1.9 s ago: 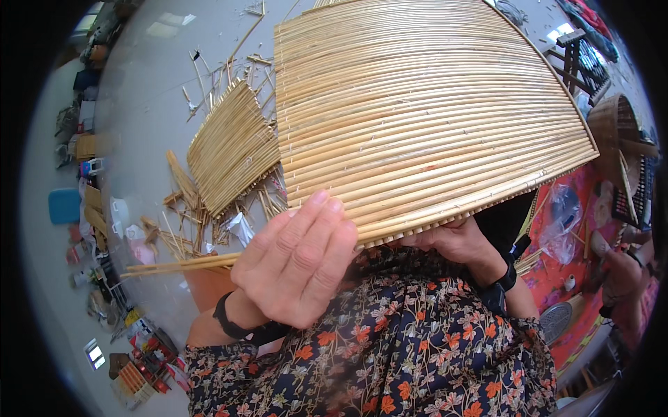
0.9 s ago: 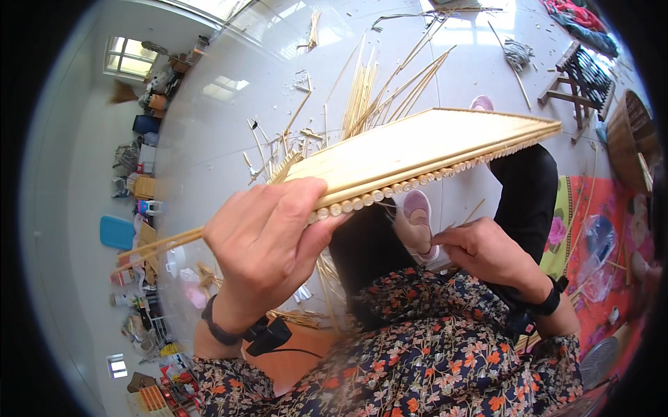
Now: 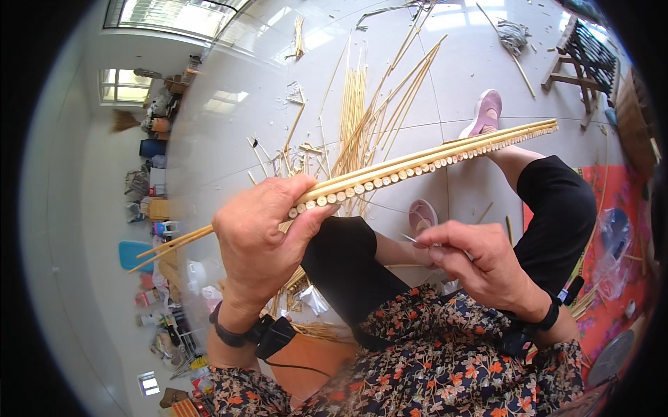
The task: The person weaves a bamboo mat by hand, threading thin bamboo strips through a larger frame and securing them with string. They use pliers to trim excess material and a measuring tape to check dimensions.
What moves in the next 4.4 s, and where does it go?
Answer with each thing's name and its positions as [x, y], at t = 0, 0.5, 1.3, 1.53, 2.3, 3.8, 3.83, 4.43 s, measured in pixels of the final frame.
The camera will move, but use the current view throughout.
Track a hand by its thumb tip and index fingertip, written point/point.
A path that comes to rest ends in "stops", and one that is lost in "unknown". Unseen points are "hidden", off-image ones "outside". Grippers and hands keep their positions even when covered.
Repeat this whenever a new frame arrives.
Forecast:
large bamboo mat with edge rods: [412, 165] [418, 166] [424, 182] [417, 205] [405, 217] [400, 218] [400, 218] [406, 215]
needle with white string: [410, 239] [373, 211] [391, 237] [411, 271] hidden hidden hidden hidden
left hand: [324, 206]/[309, 183] [328, 210]/[315, 185] [345, 245]/[335, 219] [363, 275]/[358, 252] [372, 302]/[369, 277] [377, 296]/[372, 276] [377, 296]/[373, 276] [381, 284]/[374, 262]
right hand: [431, 251]/[423, 243] [401, 227]/[386, 223] [409, 247]/[397, 248] [424, 273]/[411, 274] [424, 292]/[410, 298] [416, 288]/[406, 292] [416, 288]/[406, 292] [422, 273]/[415, 276]

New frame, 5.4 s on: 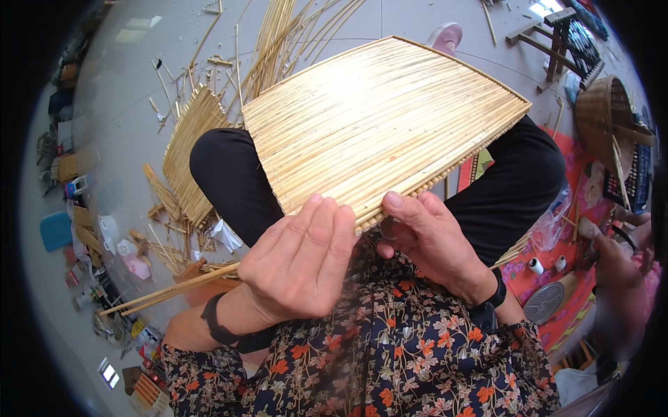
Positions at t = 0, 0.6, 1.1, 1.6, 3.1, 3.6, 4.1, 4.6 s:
large bamboo mat with edge rods: [378, 123] [380, 129] [381, 126] [377, 121] [386, 106] [396, 120] [417, 136] [423, 117]
needle with white string: hidden hidden hidden hidden [343, 161] [290, 240] [299, 216] [306, 197]
left hand: [346, 229]/[341, 205] [338, 224]/[339, 197] [337, 221]/[334, 194] [336, 225]/[331, 197] [326, 214]/[326, 191] [272, 253]/[272, 247] [291, 215]/[283, 189] [306, 201]/[299, 193]
right hand: [389, 189]/[368, 204] [392, 192]/[374, 203] [384, 204]/[373, 208] [377, 209]/[363, 207] [480, 118]/[445, 116] [469, 214]/[453, 189] [374, 252]/[358, 238] [326, 205]/[323, 195]

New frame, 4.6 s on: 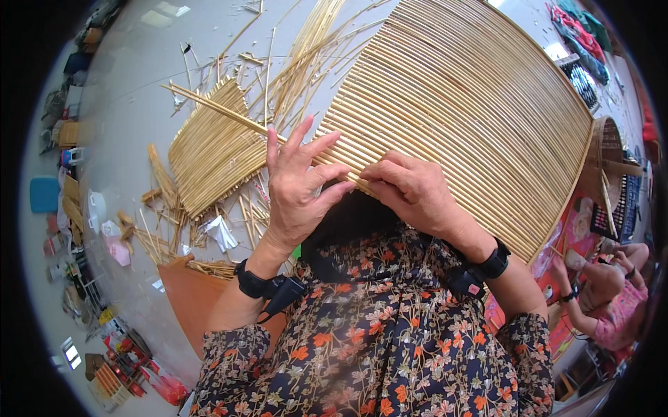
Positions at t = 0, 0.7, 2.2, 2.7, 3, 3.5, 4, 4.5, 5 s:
large bamboo mat with edge rods: [459, 125] [465, 123] [462, 130] [475, 131] [475, 131] [467, 133] [475, 124] [464, 122] [465, 118]
needle with white string: [350, 179] [274, 100] hidden [389, 158] [390, 173] [466, 77] [414, 131] [405, 149] [410, 152]
left hand: [347, 184]/[345, 174] [294, 127]/[280, 121] [333, 166]/[331, 165] [379, 161]/[383, 153] [370, 162]/[368, 151] [359, 183]/[351, 171] [358, 162]/[356, 155] [327, 167]/[318, 144] [330, 158]/[332, 143]
right hand: [370, 187]/[368, 178] [368, 184]/[367, 175] [370, 193]/[371, 179] [394, 171]/[383, 148] [398, 173]/[395, 171] [579, 43]/[562, 30] [420, 168]/[415, 169] [412, 182]/[411, 184] [408, 197]/[407, 197]

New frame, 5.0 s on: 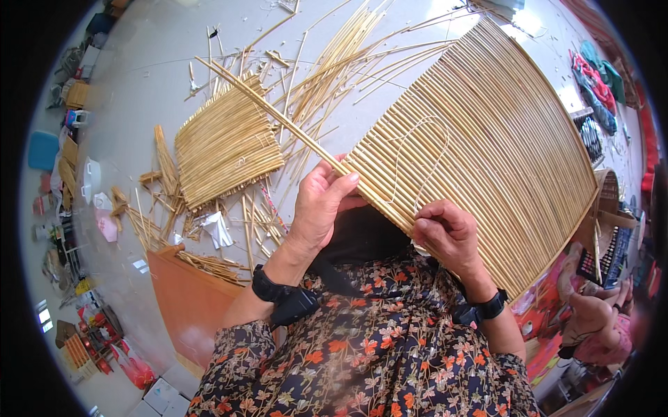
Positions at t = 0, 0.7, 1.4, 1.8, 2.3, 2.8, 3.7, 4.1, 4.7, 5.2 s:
large bamboo mat with edge rods: [480, 156] [490, 158] [480, 166] [477, 161] [475, 157] [471, 153] [489, 176] [507, 195] [478, 189] [470, 169]
needle with white string: [426, 179] [491, 195] [456, 217] [496, 223] [496, 223] [496, 223] [508, 229] [500, 229] [492, 236] [467, 197]
left hand: [352, 173]/[354, 159] [341, 179]/[347, 165] [332, 193]/[337, 177] [334, 198]/[344, 177] [328, 196]/[340, 174] [328, 194]/[341, 173] [304, 192]/[313, 177] [289, 189]/[304, 176] [298, 184]/[307, 179] [268, 180]/[289, 171]
right hand: [419, 221]/[417, 220] [549, 213]/[546, 212] [477, 226]/[478, 209] [393, 246]/[378, 227] [395, 246]/[377, 226] [395, 246]/[377, 226] [537, 233]/[551, 218] [553, 252]/[562, 242] [553, 265]/[559, 254] [505, 277]/[505, 272]

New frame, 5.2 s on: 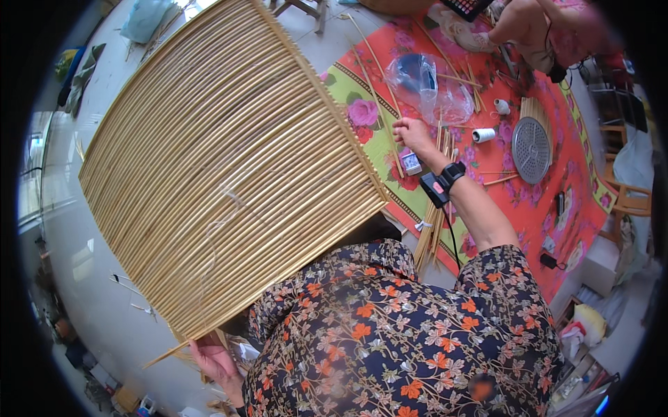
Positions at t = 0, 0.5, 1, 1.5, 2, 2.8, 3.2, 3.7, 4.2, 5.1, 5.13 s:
large bamboo mat with edge rods: [230, 167] [222, 171] [199, 178] [196, 196] [172, 217] [116, 286] [116, 286] [116, 286] [116, 286] [151, 239] [151, 239]
needle with white string: [232, 200] [225, 204] [236, 203] [235, 203] [226, 209] [189, 246] [189, 246] [189, 246] [189, 246] hidden hidden
yellow measuring tape: hidden hidden hidden hidden outside [157, 311] [169, 324] [189, 338] [174, 342] [195, 330] [195, 330]
left hand: [189, 343]/[189, 325] [185, 348]/[185, 333] [189, 345]/[191, 333] [186, 340]/[188, 330] [182, 330]/[186, 318] [181, 336]/[171, 313] [168, 343]/[157, 322] [180, 341]/[168, 339] [163, 344]/[151, 348] [199, 337]/[201, 324] [199, 336]/[201, 324]
right hand: [394, 130]/[390, 127] [367, 191]/[369, 188] [385, 196]/[385, 195] [399, 171]/[399, 171] outside [147, 300]/[149, 309] [170, 327]/[167, 323] [193, 344]/[198, 339] [168, 338]/[176, 348] [186, 328]/[185, 321] [186, 328]/[185, 322]

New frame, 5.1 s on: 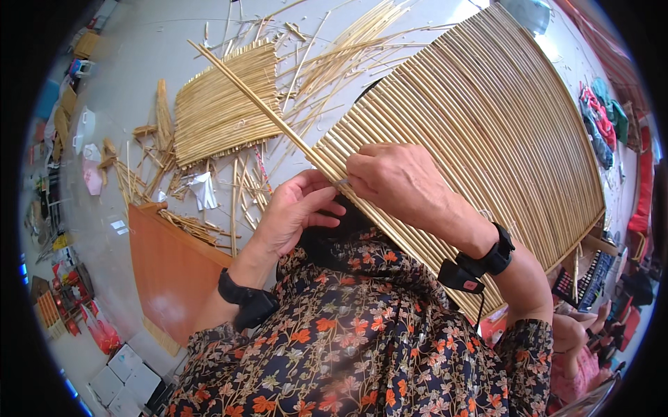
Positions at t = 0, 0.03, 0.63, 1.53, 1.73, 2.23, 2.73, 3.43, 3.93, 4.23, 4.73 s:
large bamboo mat with edge rods: [475, 156] [475, 156] [476, 155] [496, 151] [495, 148] [492, 146] [495, 144] [496, 144] [496, 145] [491, 144] [491, 148]
yellow measuring tape: [342, 183] [342, 183] [344, 184] [451, 103] [457, 93] [450, 85] [452, 84] [454, 85] [451, 86] [451, 87] [440, 83]
right hand: [358, 179]/[366, 178] [357, 180]/[365, 178] [361, 176]/[368, 176] [537, 47]/[530, 45] [544, 36]/[540, 35] [527, 22]/[524, 23] [526, 25]/[524, 24] [529, 28]/[526, 26] [524, 26]/[523, 25] [532, 23]/[532, 21] [515, 10]/[520, 14]

